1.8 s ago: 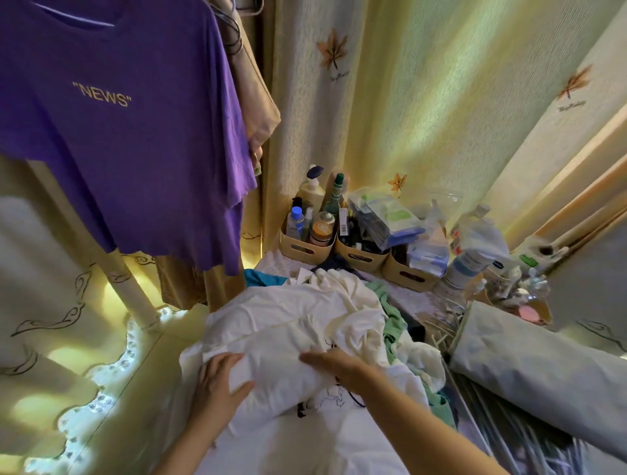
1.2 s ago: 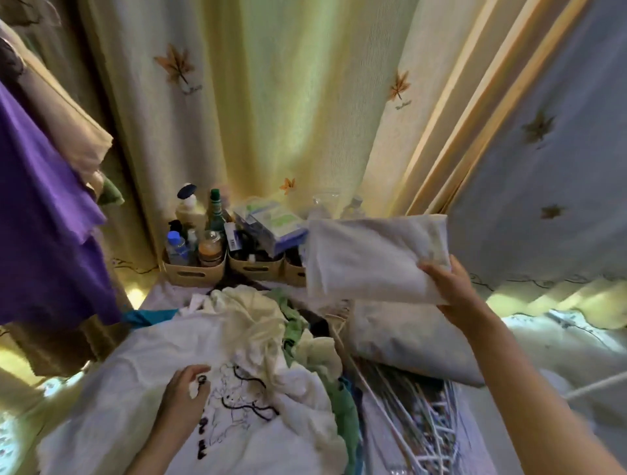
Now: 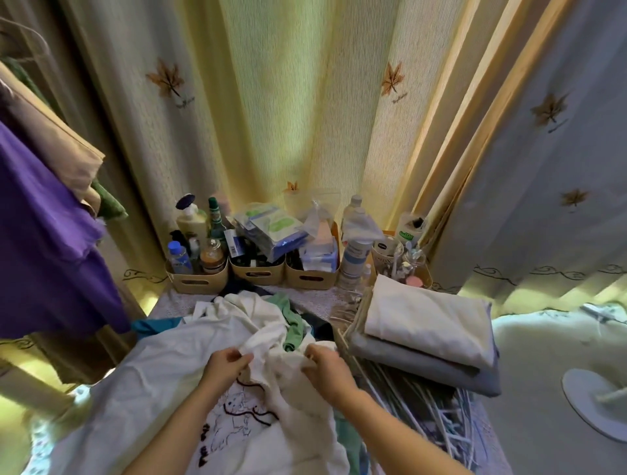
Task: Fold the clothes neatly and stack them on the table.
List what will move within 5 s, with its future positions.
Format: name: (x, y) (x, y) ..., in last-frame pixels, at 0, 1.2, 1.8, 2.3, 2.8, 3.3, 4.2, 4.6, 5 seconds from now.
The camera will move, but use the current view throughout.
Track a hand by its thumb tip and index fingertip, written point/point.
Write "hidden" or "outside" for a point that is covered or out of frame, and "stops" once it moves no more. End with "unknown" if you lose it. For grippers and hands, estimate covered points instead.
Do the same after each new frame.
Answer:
white T-shirt with dog print: (250, 416) (252, 199) (276, 227) (297, 236) (291, 283) (253, 310) (235, 278) (265, 290) (267, 266)
left hand: (250, 356)/(246, 361) (48, 12)/outside (132, 59)/(141, 50) (75, 48)/(58, 31) (158, 110)/(164, 134) (254, 146)/(259, 148) (242, 104)/(266, 97) (281, 146)/(285, 121) (124, 105)/(140, 102)
right hand: (308, 366)/(307, 360) (418, 42)/(404, 86) (449, 29)/(438, 34) outside/(431, 28) (387, 111)/(379, 127) (265, 157)/(249, 165) (257, 118)/(280, 107) (282, 151)/(263, 159) (409, 142)/(392, 145)

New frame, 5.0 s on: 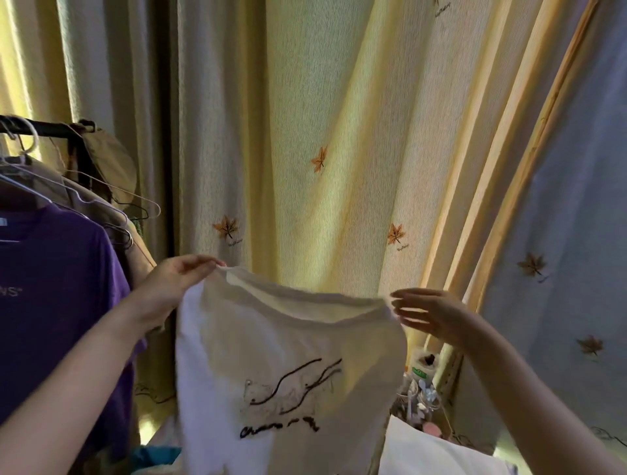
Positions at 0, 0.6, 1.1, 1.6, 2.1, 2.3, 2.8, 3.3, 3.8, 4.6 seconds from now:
white T-shirt with dog print: (289, 392) (258, 389) (260, 397) (276, 355) (298, 353) (298, 355) (292, 421) (300, 472) outside (307, 439)
left hand: (214, 265)/(224, 265) (298, 272)/(302, 279) (280, 259)/(278, 260) (211, 183)/(215, 184) (211, 200)/(219, 202) (213, 206)/(219, 212) (251, 319)/(254, 327) (302, 395)/(304, 395) (303, 412)/(310, 406) (290, 391)/(294, 389)
right hand: (403, 296)/(391, 297) (278, 307)/(277, 308) (295, 327)/(296, 339) (390, 271)/(370, 283) (414, 248)/(395, 247) (410, 255)/(404, 258) (343, 337)/(338, 358) (295, 402)/(300, 410) (312, 417)/(327, 384) (317, 320)/(325, 317)

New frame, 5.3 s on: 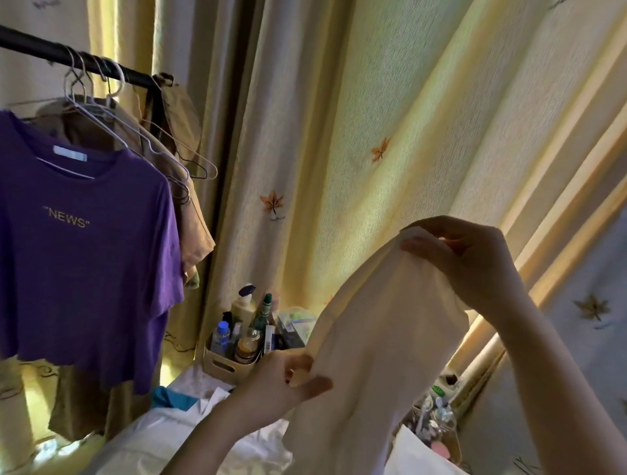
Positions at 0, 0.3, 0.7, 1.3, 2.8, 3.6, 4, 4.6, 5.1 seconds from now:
white T-shirt with dog print: (372, 362) (377, 336) (364, 313) (337, 331) (269, 328) outside outside outside outside
left hand: (338, 380)/(333, 372) (272, 273)/(272, 293) (276, 279)/(275, 258) (208, 241)/(243, 262) (185, 345)/(184, 323) outside outside outside outside
right hand: (407, 240)/(400, 231) (447, 225)/(444, 237) (477, 194)/(471, 193) (438, 210)/(433, 221) (340, 246)/(345, 247) (252, 413)/(262, 384) (264, 468)/(265, 474) outside outside/(254, 465)

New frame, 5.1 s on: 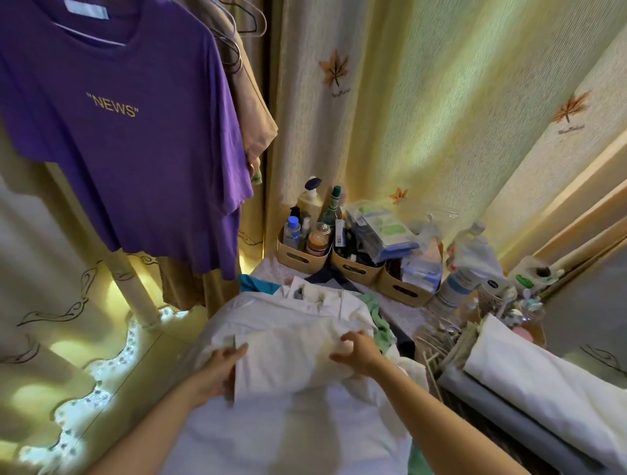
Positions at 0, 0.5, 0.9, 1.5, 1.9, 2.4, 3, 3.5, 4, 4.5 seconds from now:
white T-shirt with dog print: (292, 357) (300, 349) (434, 317) (567, 376) (559, 374) (570, 381) stops
plain white T-shirt: (289, 431) (289, 431) (289, 431) (289, 431) (289, 431) (289, 431) (321, 389) (332, 390) (346, 347) (478, 277)
left hand: (249, 346)/(245, 352) (280, 345)/(272, 339) (404, 294)/(412, 285) (467, 370)/(472, 354) (362, 353)/(372, 347) (369, 366)/(380, 359) (370, 367)/(374, 360) (377, 343)/(376, 340) (342, 256)/(337, 236) (353, 63)/(364, 59)
right hand: (330, 352)/(341, 340) (341, 359)/(344, 355) (431, 344)/(424, 341) (617, 417)/outside (590, 365)/(599, 353) (546, 376)/(558, 367) (550, 366)/(549, 354) (377, 394)/(384, 385) (434, 285)/(441, 276) outside

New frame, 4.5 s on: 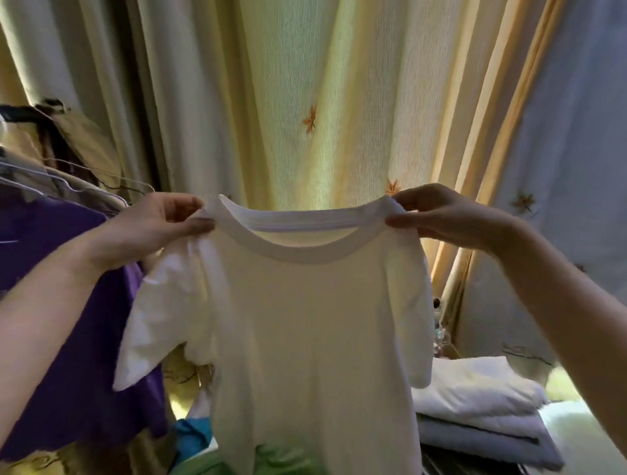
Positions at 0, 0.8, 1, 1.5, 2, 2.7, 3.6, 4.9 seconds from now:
plain white T-shirt: (309, 343) (283, 397) (269, 423) outside outside (203, 465) (302, 309) (290, 344)
left hand: (215, 227)/(223, 221) (241, 260)/(232, 277) (261, 314)/(262, 327) (292, 360)/(296, 353) (305, 402)/(304, 367) (282, 410)/(279, 395) (213, 305)/(218, 293) (253, 333)/(269, 327)
right hand: (395, 221)/(375, 220) (359, 251)/(372, 271) (328, 307)/(333, 334) (290, 359)/(297, 362) (302, 389)/(299, 384) (313, 344)/(316, 341) (326, 163)/(331, 169) (358, 193)/(357, 203)

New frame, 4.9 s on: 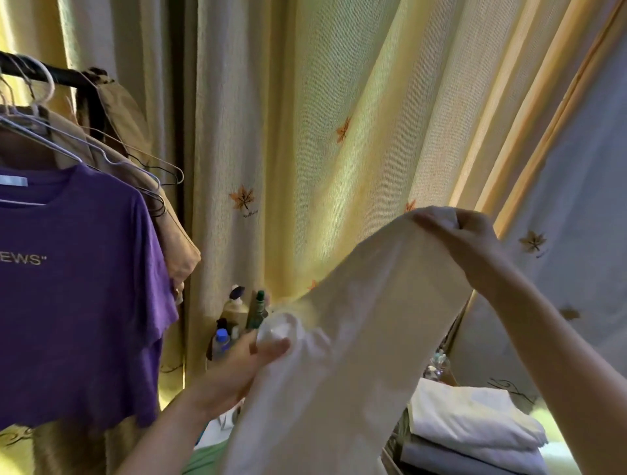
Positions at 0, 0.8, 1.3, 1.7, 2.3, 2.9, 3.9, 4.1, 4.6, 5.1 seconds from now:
plain white T-shirt: (353, 353) (290, 362) (324, 417) outside outside (260, 456) (317, 409) (352, 417) (374, 392) (318, 391)
clothes pile with green shirt: (204, 460) (204, 460) (204, 460) (204, 460) (204, 460) (204, 460) (204, 460) (295, 438) (295, 458) outside
left hand: (290, 335)/(296, 331) (241, 331)/(238, 313) (228, 474)/(243, 460) outside outside (193, 440)/(195, 452) (290, 399)/(288, 393) (293, 404)/(293, 386) (312, 463)/(297, 442) outside
right hand: (418, 210)/(413, 219) (371, 232)/(385, 236) (370, 354)/(374, 336) (296, 440)/(302, 430) outside (296, 426)/(320, 400) (339, 416)/(333, 425) (367, 406)/(371, 401) (387, 375)/(393, 374) (352, 387)/(359, 375)

